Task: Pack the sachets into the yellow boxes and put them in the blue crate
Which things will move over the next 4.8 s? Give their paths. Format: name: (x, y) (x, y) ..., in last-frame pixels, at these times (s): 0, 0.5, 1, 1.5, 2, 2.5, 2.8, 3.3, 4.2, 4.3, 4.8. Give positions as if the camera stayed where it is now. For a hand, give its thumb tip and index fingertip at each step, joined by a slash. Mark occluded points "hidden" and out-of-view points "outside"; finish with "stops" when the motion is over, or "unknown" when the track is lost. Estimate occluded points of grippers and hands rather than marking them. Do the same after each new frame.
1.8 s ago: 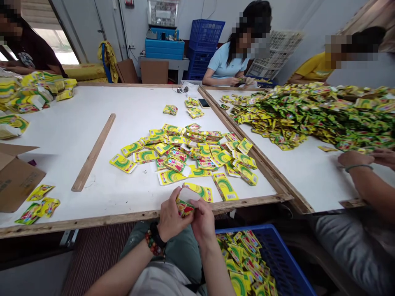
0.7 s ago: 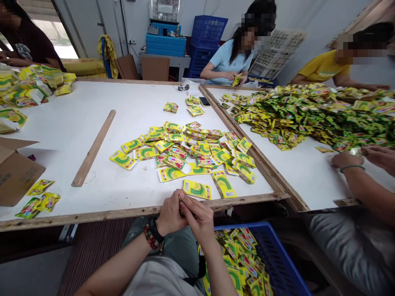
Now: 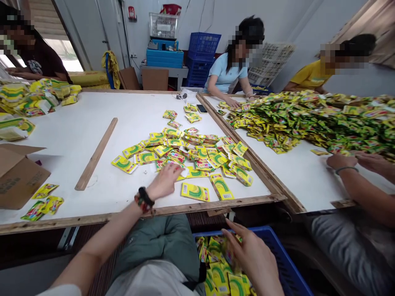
yellow sachet box: (172, 167) (171, 177) (179, 203) (177, 205) (174, 201) (216, 222) hidden hidden hidden hidden hidden
yellow sachet box: (124, 164) (124, 164) (124, 164) (124, 164) (124, 164) (126, 168) (160, 200) (180, 206) (193, 221) (215, 234) hidden
yellow sachet box: (170, 177) (170, 177) (170, 177) (170, 177) (170, 177) (170, 177) (170, 177) (170, 177) (170, 177) (174, 175) (174, 189)
left hand: (173, 182)/(186, 172) (172, 181)/(170, 172) (185, 207)/(178, 193) (183, 208)/(179, 195) (183, 208)/(181, 196) (126, 172)/(133, 167) (169, 213)/(167, 205) (185, 214)/(178, 200) (188, 218)/(188, 195) (180, 195)/(178, 178) (180, 194)/(175, 175)
right hand: (219, 226)/(218, 217) (177, 177)/(173, 178) (186, 196)/(187, 183) (180, 202)/(177, 192) (176, 207)/(170, 193) (208, 218)/(208, 207) (167, 201)/(163, 195) (181, 200)/(176, 195) (198, 213)/(193, 203) (212, 219)/(210, 213) (179, 199)/(175, 184)

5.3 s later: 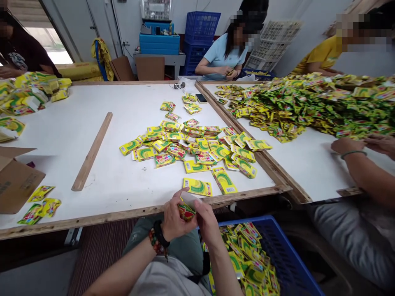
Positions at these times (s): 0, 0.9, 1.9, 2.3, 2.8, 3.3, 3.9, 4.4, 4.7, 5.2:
yellow sachet box: (187, 208) (182, 195) hidden hidden hidden hidden hidden hidden hidden hidden
yellow sachet box: (197, 187) (197, 187) (188, 198) (187, 201) (185, 201) (198, 221) hidden hidden hidden hidden
yellow sachet box: (164, 160) (164, 160) (164, 160) (164, 160) (164, 160) (164, 160) (183, 188) (187, 200) stops
left hand: (193, 213)/(183, 204) (191, 201)/(187, 184) (194, 203)/(184, 188) (192, 207)/(184, 189) (191, 205)/(186, 188) (192, 208)/(193, 189) (177, 192)/(193, 179) (192, 204)/(183, 188) (194, 206)/(186, 186) (193, 203)/(185, 196)
right hand: (194, 201)/(183, 196) (181, 200)/(175, 186) (195, 188)/(188, 189) (186, 194)/(186, 179) (186, 195)/(183, 184) (203, 209)/(196, 199) (187, 191)/(184, 179) (197, 194)/(189, 191) (187, 200)/(184, 188) (181, 202)/(179, 184)

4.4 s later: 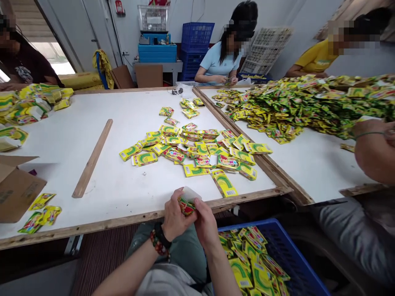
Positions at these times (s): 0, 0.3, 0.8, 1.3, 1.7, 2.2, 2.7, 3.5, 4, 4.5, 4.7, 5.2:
yellow sachet box: (144, 159) (144, 159) (144, 159) (146, 157) (182, 186) (183, 202) (186, 208) (180, 203) (178, 202) (241, 251) hidden hidden
yellow sachet box: (224, 183) (224, 183) (224, 183) (224, 183) (224, 183) (224, 183) (224, 183) (224, 183) (224, 183) (224, 183) (220, 178) (196, 199)
left hand: (192, 209)/(183, 192) (194, 211)/(186, 190) (193, 207)/(185, 200) (153, 166)/(149, 156) (159, 184)/(168, 173) (187, 209)/(190, 186) (192, 214)/(184, 202) (189, 212)/(179, 195) (188, 210)/(180, 195) (192, 210)/(190, 198) (186, 197)/(190, 195) (202, 205)/(191, 182)
right hand: (196, 198)/(188, 195) (186, 204)/(183, 192) (181, 206)/(179, 188) (225, 222)/(226, 214) (176, 201)/(176, 178) (187, 190)/(183, 186) (184, 202)/(180, 193) (183, 198)/(178, 193) (177, 200)/(172, 190) (223, 202)/(226, 194) (220, 185)/(227, 172) (207, 203)/(196, 197)

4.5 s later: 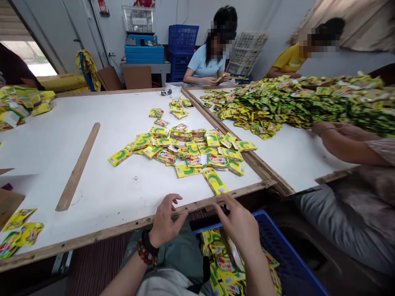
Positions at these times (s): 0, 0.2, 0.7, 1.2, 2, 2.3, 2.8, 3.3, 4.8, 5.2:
yellow sachet box: (215, 182) (211, 177) (188, 201) (186, 203) (211, 243) hidden hidden hidden hidden hidden
yellow sachet box: (217, 160) (217, 160) (217, 160) (217, 160) (217, 160) (189, 171) (176, 195) (177, 202) (215, 230) hidden
yellow sachet box: (188, 170) (188, 170) (188, 170) (188, 170) (188, 170) (188, 170) (188, 170) (188, 170) (188, 170) (171, 199)
left hand: (185, 212)/(182, 200) (178, 200)/(183, 197) (194, 206)/(182, 184) (195, 214)/(187, 192) (196, 214)/(189, 192) (182, 193)/(181, 187) (183, 189)/(161, 175) (191, 204)/(170, 190) (201, 225)/(193, 199) (165, 202)/(173, 192)
right hand: (214, 201)/(217, 193) (210, 184)/(217, 170) (199, 204)/(188, 199) (185, 202)/(182, 193) (201, 206)/(199, 201) (193, 179)/(191, 162) (185, 219)/(188, 200) (185, 200)/(177, 194) (218, 218)/(214, 205) (182, 192)/(170, 184)

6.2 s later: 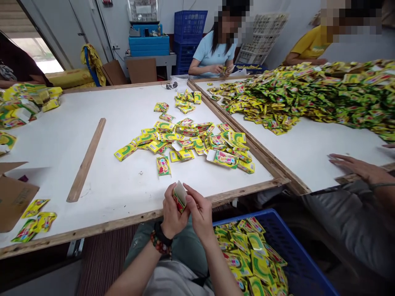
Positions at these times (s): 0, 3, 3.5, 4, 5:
pile of yellow boxes: (189, 141) (177, 146) (166, 152) (170, 152) (170, 152)
yellow sachet box: hidden hidden (187, 154) (180, 206) (180, 193)
left hand: (188, 201)/(174, 184) (194, 201)/(195, 197) (184, 200)/(187, 195) (191, 217)/(180, 189) unknown
right hand: (187, 196)/(182, 184) (194, 134)/(200, 136) (188, 153)/(185, 147) (194, 205)/(179, 188) (174, 200)/(170, 188)

